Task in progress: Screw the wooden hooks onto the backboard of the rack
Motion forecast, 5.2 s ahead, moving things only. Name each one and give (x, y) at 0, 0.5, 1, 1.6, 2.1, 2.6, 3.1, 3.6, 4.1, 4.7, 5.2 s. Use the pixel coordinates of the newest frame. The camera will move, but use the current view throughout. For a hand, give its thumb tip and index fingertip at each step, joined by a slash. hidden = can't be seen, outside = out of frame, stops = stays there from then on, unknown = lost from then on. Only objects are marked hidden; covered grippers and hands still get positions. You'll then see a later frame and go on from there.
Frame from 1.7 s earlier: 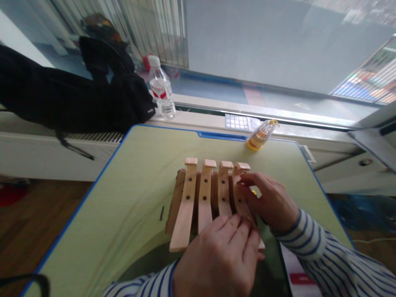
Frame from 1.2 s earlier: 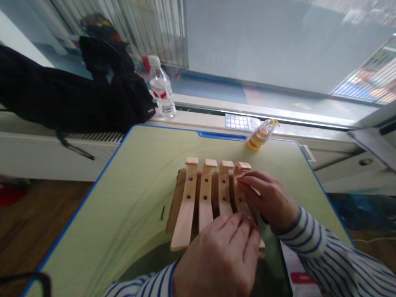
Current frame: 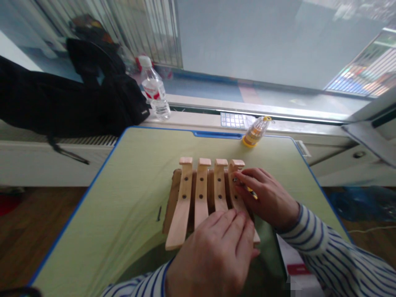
yellow and black screwdriver: (252, 193) (252, 193) (252, 193) (252, 193) (252, 193) (252, 193) (252, 193) (252, 193) (252, 193) (252, 193) (257, 199)
curved wooden hook: (238, 198) (238, 200) (246, 210) (246, 210) (244, 206) (239, 198) (237, 197) (240, 200) stops
left hand: (257, 248)/(256, 223) (258, 246)/(257, 223) (215, 241)/(224, 226) (239, 270)/(245, 224) (229, 199)/(237, 197) (226, 192)/(235, 190) (223, 192)/(235, 189) (236, 210)/(244, 197) (235, 209)/(240, 190) stops
right hand: (239, 190)/(233, 178) (239, 190)/(233, 179) (279, 208)/(275, 200) (275, 258)/(266, 226) (261, 244)/(251, 217) (255, 238)/(238, 213) (253, 235)/(236, 212) (253, 237)/(236, 214) (253, 237)/(237, 215) (251, 239)/(237, 215) (261, 209)/(267, 208)

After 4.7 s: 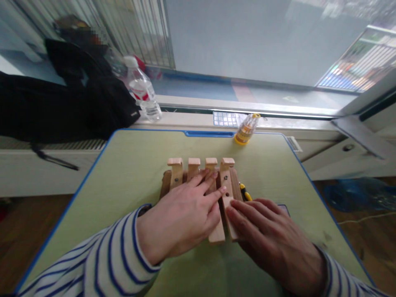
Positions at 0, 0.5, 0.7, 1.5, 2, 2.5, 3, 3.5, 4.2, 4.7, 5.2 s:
yellow and black screwdriver: (245, 192) (249, 196) (248, 195) (249, 161) (244, 162) (239, 164) (240, 165) (240, 167) (242, 162) (240, 163) (240, 166)
left hand: (223, 208)/(227, 188) (221, 207)/(226, 189) (220, 206)/(226, 190) (217, 204)/(224, 189) stops
right hand: (239, 236)/(225, 213) (252, 206)/(258, 205) (252, 201)/(257, 206) (243, 165)/(246, 157) (237, 166)/(239, 157) (234, 166)/(232, 162) (238, 166)/(235, 162) (240, 172)/(235, 167) (236, 161)/(238, 157) (235, 165)/(230, 158) (234, 166)/(234, 161)

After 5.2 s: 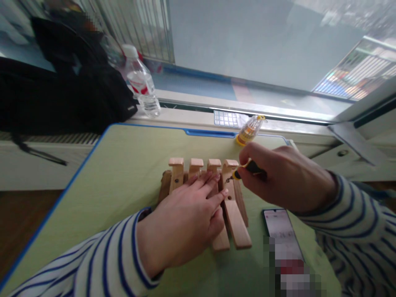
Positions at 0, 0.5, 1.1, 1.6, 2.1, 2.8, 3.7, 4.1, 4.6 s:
yellow and black screwdriver: (247, 169) (245, 169) (249, 167) (248, 165) (246, 164) (249, 163) (250, 163) (242, 159) (247, 160)
right hand: (244, 170)/(243, 165) (247, 171)/(247, 169) (246, 165)/(246, 163) (246, 169)/(244, 162) (241, 168)/(242, 165) (239, 170)/(242, 168) (237, 164)/(255, 168) (229, 166)/(229, 150) (236, 166)/(240, 159)

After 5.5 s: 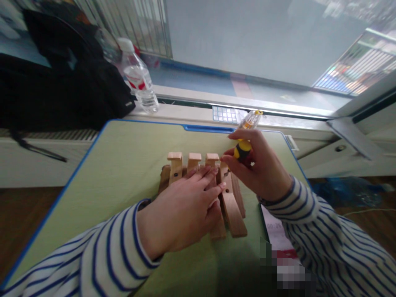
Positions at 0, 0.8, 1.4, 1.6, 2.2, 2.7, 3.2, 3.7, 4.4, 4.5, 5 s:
right hand: (229, 161)/(230, 141) (237, 167)/(238, 139) (237, 166)/(235, 136) (237, 166)/(237, 136) (236, 168)/(235, 139) (235, 171)/(237, 141) (237, 170)/(241, 137) (233, 171)/(237, 136) (233, 168)/(239, 135) (233, 169)/(239, 136) (237, 173)/(237, 139)

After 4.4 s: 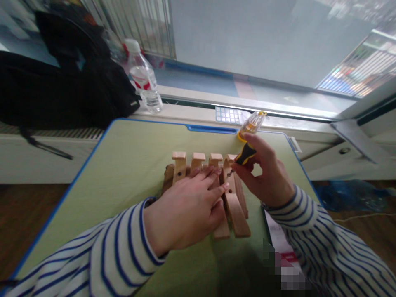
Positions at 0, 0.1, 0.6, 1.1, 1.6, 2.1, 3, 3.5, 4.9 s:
small black screw: (229, 175) (229, 175) (230, 175) (230, 175) (229, 175) (229, 175) (229, 176) (229, 175) (232, 165)
left hand: (226, 203)/(231, 184) (225, 203)/(231, 184) (225, 203)/(231, 186) (225, 203)/(232, 186) (226, 203)/(231, 186) (225, 203)/(232, 187) (225, 203)/(231, 187) (225, 203)/(231, 186) (246, 232)/(254, 202)
right hand: (238, 168)/(246, 135) (238, 168)/(246, 136) (242, 172)/(244, 139) (241, 172)/(249, 140) (238, 169)/(248, 135) (239, 170)/(243, 134) (238, 173)/(252, 141) (242, 176)/(256, 147) (244, 168)/(261, 137)

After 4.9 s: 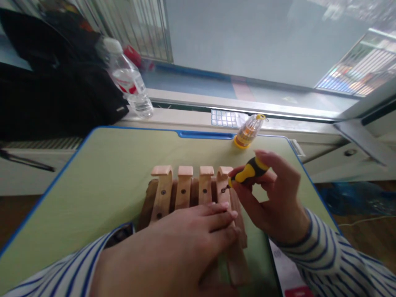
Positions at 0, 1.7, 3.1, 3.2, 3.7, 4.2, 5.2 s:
yellow and black screwdriver: (249, 172) (249, 181) (244, 172) (244, 173) (244, 174) (242, 172) (243, 178)
small black screw: (224, 190) (228, 207) (218, 177) (219, 177) (218, 178) (217, 178) (218, 188)
left hand: outside/(254, 240) outside/(247, 279) (226, 229)/(237, 220) (225, 229)/(236, 220) (223, 228)/(236, 223) (223, 240)/(242, 225) unknown
right hand: (240, 191)/(261, 154) (242, 199)/(254, 162) (236, 191)/(241, 156) (236, 191)/(241, 156) (237, 193)/(243, 156) (238, 190)/(245, 153) (237, 196)/(251, 163)

